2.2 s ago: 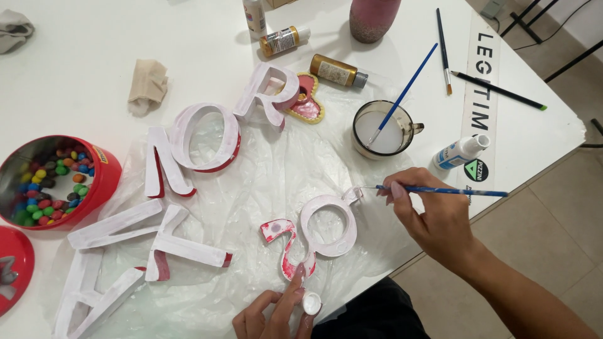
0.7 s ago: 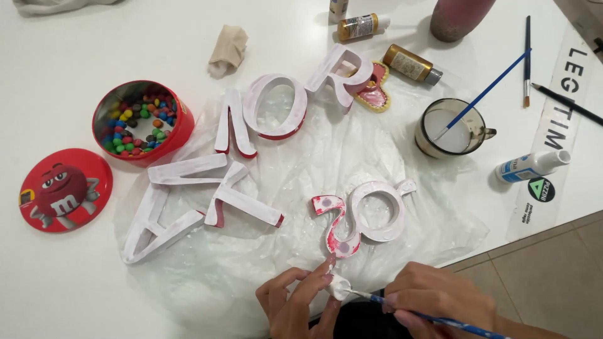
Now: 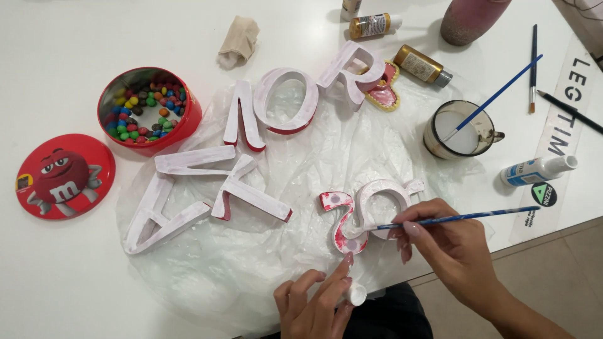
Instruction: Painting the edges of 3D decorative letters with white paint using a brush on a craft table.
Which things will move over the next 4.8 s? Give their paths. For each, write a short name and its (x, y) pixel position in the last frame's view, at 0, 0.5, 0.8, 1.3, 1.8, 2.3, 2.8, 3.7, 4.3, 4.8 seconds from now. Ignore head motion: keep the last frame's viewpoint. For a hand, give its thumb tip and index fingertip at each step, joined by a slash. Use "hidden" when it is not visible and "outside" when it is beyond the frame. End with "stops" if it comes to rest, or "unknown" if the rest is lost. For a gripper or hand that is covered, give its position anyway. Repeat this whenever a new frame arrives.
blue paintbrush with white paint smears: (449, 218) (405, 198) (408, 196) (414, 192) (421, 176) (421, 168) (420, 173) (409, 172) (404, 183) (397, 177)
right hand: (409, 226)/(397, 225) (379, 214)/(367, 219) (378, 217)/(364, 222) (383, 207)/(371, 209) (394, 191)/(385, 195) (394, 184)/(382, 189) (390, 189)/(381, 192) (378, 186)/(370, 194) (370, 195)/(363, 192) (366, 188)/(359, 185)

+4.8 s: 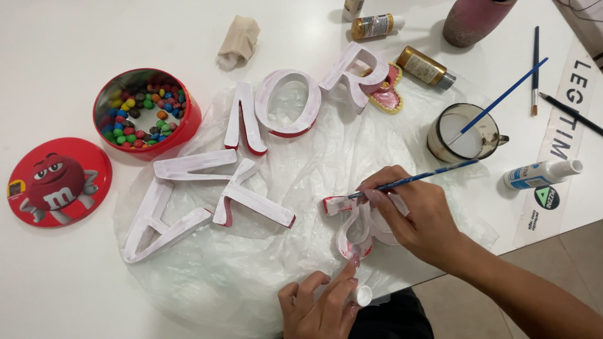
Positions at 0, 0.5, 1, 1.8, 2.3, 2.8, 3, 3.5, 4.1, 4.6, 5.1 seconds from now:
blue paintbrush with white paint smears: (403, 182) (404, 179) (446, 321) (431, 196) (423, 192) (420, 205) (424, 206) (410, 195) (426, 195) (415, 200) (367, 214)
right hand: (372, 194)/(364, 190) (373, 189)/(365, 187) (428, 319)/(411, 313) (394, 202)/(384, 199) (390, 198)/(381, 199) (387, 204)/(381, 206) (386, 205)/(378, 202) (380, 196)/(373, 198) (388, 196)/(382, 198) (382, 197)/(383, 204) (337, 206)/(341, 207)

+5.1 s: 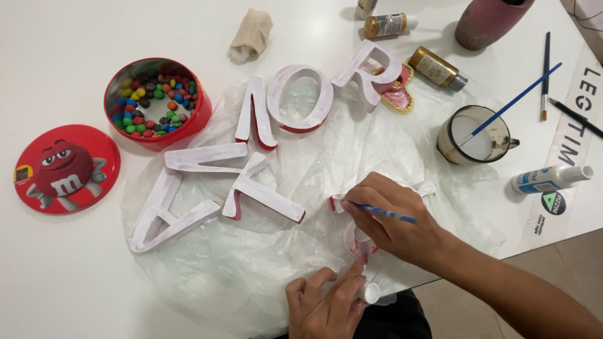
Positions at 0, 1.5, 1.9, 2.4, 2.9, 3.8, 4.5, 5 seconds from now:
blue paintbrush with white paint smears: (379, 211) (383, 215) (342, 206) (420, 186) (428, 192) (383, 164) (419, 160) (382, 154)
small white paint cap: (370, 293) (359, 296) (360, 295) stops
left hand: (348, 293)/(359, 282) (336, 285)/(333, 294) (338, 286)/(335, 292) (339, 285)/(340, 289) stops
right hand: (348, 202)/(353, 203) (348, 224)/(349, 218) (335, 217)/(340, 215) (393, 202)/(384, 207) (399, 202)/(387, 208) (369, 184)/(368, 187) (390, 178)/(385, 182) (353, 180)/(351, 183)

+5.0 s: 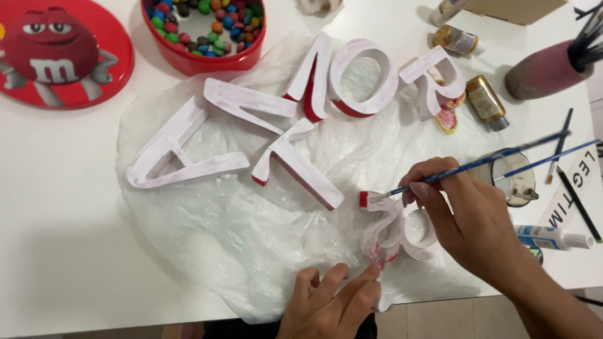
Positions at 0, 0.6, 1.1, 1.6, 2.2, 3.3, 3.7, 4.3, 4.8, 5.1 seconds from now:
blue paintbrush with white paint smears: (464, 168) (355, 145) (447, 155) (548, 263) (536, 272) (391, 185) (372, 191) (378, 178) (385, 176) (384, 170)
small white paint cap: (383, 301) (380, 297) (379, 300) (331, 261) (314, 249) stops
left hand: (368, 282)/(368, 291) (355, 283)/(358, 285) (362, 287)/(361, 289) (330, 272)/(323, 260) (323, 266)/(300, 256) (387, 296)/(378, 298) (385, 291)/(377, 294) stops
right hand: (420, 184)/(411, 186) (351, 173)/(361, 175) (427, 158)/(422, 156) (555, 261)/(560, 260) (537, 266)/(541, 267) (362, 195)/(366, 192) (347, 201)/(353, 200) (351, 188)/(358, 188) (357, 183)/(363, 184) (359, 181)/(362, 180)

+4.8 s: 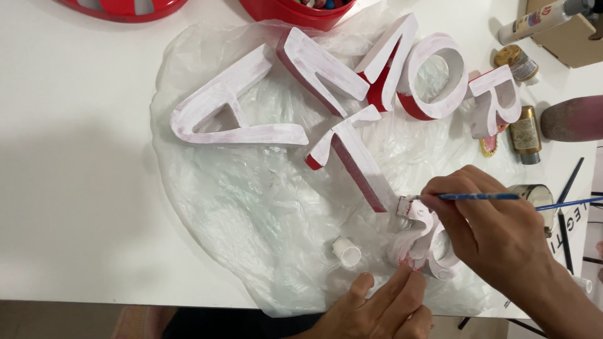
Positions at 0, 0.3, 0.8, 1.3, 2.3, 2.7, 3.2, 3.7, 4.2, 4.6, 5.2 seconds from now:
blue paintbrush with white paint smears: (462, 197) (462, 190) (471, 189) (464, 191) (508, 210) (479, 229) (488, 231) (498, 225) (516, 213) (526, 198) (546, 220)
left hand: (422, 314)/(416, 312) (423, 312)/(417, 313) (426, 316)/(419, 311) (429, 316)/(419, 313) (433, 316)/(421, 313) (437, 315)/(421, 312) (435, 314)/(421, 313) (435, 315)/(420, 313) (436, 317)/(422, 312) (446, 320)/(422, 314) (444, 317)/(426, 315)
right hand: (424, 196)/(430, 199) (427, 195)/(430, 194) (439, 192)/(441, 193) (437, 197)/(440, 193) (451, 207)/(452, 206) (440, 219)/(438, 217) (447, 219)/(442, 219) (455, 218)/(450, 218) (507, 212)/(498, 205) (495, 201)/(484, 195) (494, 212)/(489, 206)

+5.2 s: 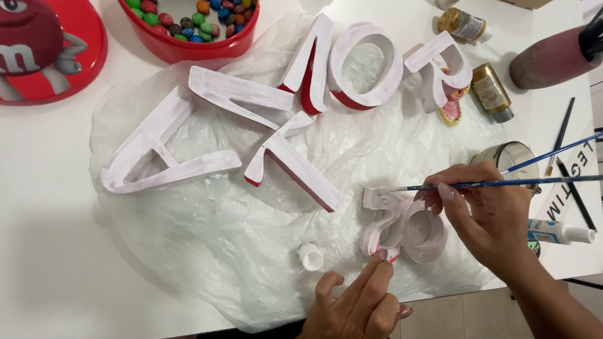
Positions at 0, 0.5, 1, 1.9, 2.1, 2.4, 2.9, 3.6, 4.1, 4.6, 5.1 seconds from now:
blue paintbrush with white paint smears: (494, 184) (509, 213) (508, 236) (500, 247) (500, 226) (499, 224) (510, 233) (498, 225) (498, 278) (472, 219) (485, 213)
left hand: (406, 302)/(389, 303) (408, 308)/(390, 305) (410, 310)/(393, 305) (405, 305)/(395, 306) (407, 306)/(396, 307) (408, 308)/(396, 305) (413, 309)/(396, 305) (418, 312)/(399, 304) (420, 313)/(400, 306) (426, 322)/(407, 313) (425, 320)/(407, 313)
right hand: (443, 186)/(440, 180) (462, 207)/(465, 202) (453, 218)/(451, 211) (450, 231)/(446, 221) (455, 219)/(452, 213) (453, 217)/(449, 210) (460, 218)/(453, 211) (453, 216)/(445, 209) (451, 241)/(453, 245) (444, 221)/(433, 237) (450, 216)/(435, 227)

